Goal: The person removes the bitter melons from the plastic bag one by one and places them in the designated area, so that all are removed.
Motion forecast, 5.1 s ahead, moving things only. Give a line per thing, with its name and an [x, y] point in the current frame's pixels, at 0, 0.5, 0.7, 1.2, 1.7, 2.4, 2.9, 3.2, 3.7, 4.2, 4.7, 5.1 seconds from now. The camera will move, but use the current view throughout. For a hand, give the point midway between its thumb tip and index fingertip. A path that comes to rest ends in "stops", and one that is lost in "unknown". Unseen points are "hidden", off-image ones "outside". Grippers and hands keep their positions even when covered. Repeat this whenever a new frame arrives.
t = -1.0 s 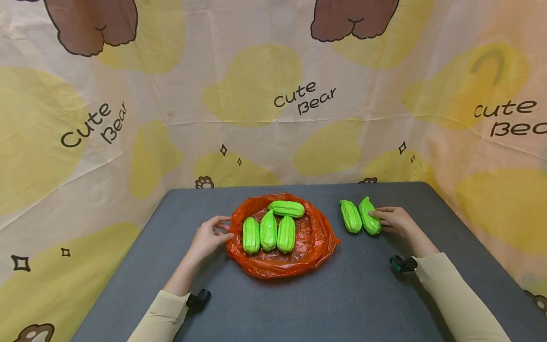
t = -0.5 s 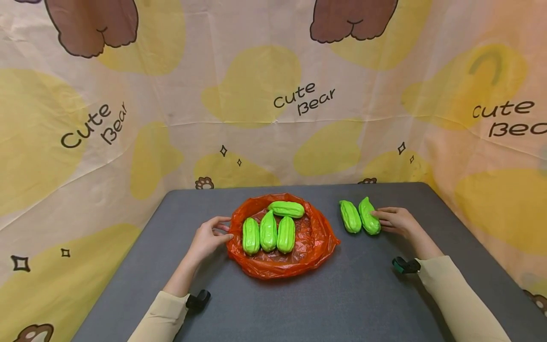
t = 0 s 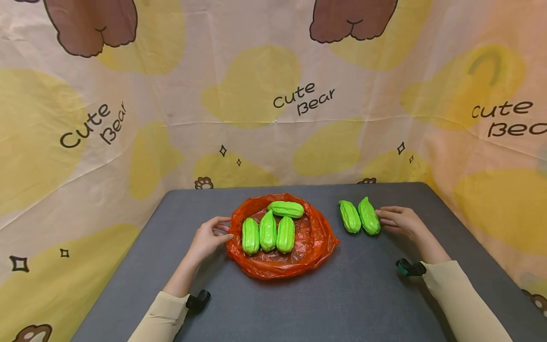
right hand: [377, 210] [376, 207] [375, 206] [366, 204] [355, 205] [338, 203] [329, 204] [323, 205] [314, 209] [307, 210] [301, 212] [295, 217]

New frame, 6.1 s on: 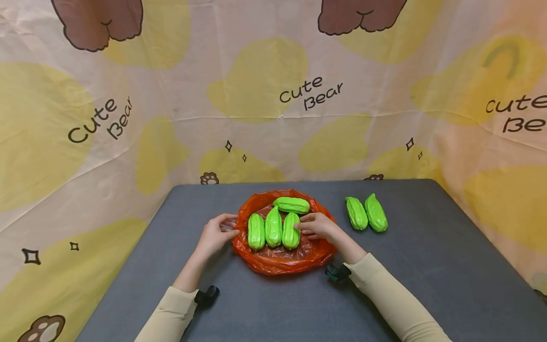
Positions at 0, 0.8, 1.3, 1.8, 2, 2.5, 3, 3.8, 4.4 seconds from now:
green bitter melon: [291, 231] [291, 231] [291, 232] [291, 232] [291, 232] [291, 231] [291, 231] [294, 227] [299, 223]

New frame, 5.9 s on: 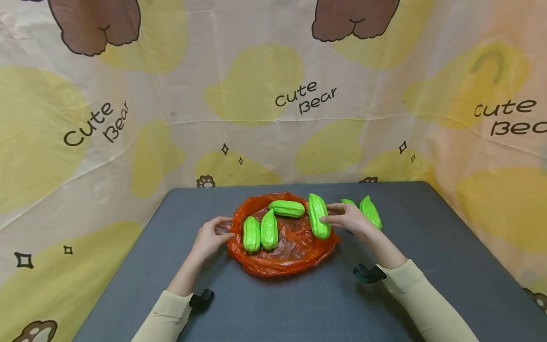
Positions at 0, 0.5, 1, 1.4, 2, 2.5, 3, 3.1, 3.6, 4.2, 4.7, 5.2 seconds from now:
green bitter melon: [319, 216] [326, 213] [334, 210] [340, 210] [352, 210] [358, 209] [369, 210] [372, 210] [379, 211] [385, 212] [390, 212] [394, 213]
right hand: [321, 213] [328, 210] [336, 208] [342, 207] [354, 206] [362, 205] [372, 205] [373, 205] [381, 206] [387, 208] [392, 208] [397, 209]

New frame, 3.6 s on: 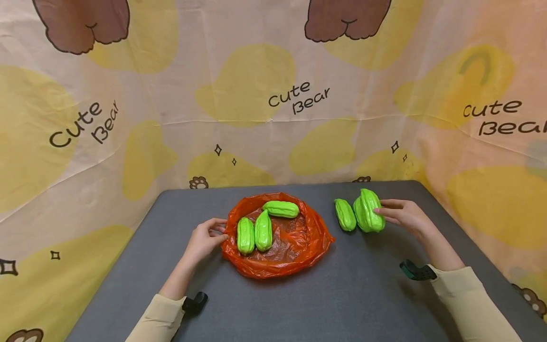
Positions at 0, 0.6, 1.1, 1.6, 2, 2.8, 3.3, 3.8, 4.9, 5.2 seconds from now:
green bitter melon: [372, 210] [378, 211] [383, 212] [387, 212] [388, 214] [385, 215] stops
right hand: [374, 206] [380, 207] [385, 208] [390, 208] [390, 209] [387, 209] stops

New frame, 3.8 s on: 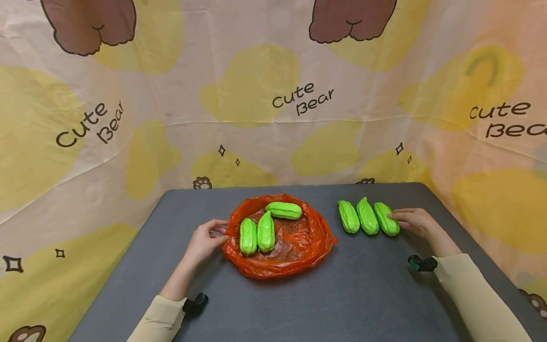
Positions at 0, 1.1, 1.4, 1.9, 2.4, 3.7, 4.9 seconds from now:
right hand: [388, 213] [390, 215] [389, 215] [394, 214] [400, 211] [363, 204] [330, 201]

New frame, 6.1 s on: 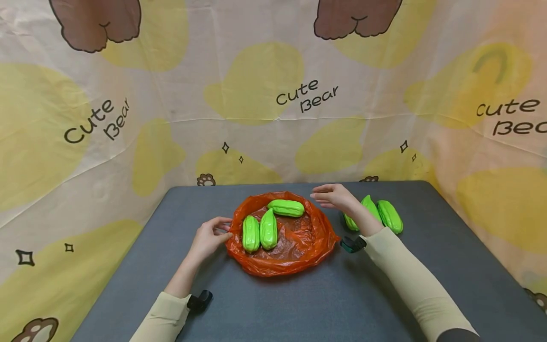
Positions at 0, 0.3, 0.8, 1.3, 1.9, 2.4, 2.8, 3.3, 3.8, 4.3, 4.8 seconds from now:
right hand: [310, 193] [304, 194] [298, 195] [292, 198] [289, 204] [287, 209] [285, 211] [285, 213] [286, 219] stops

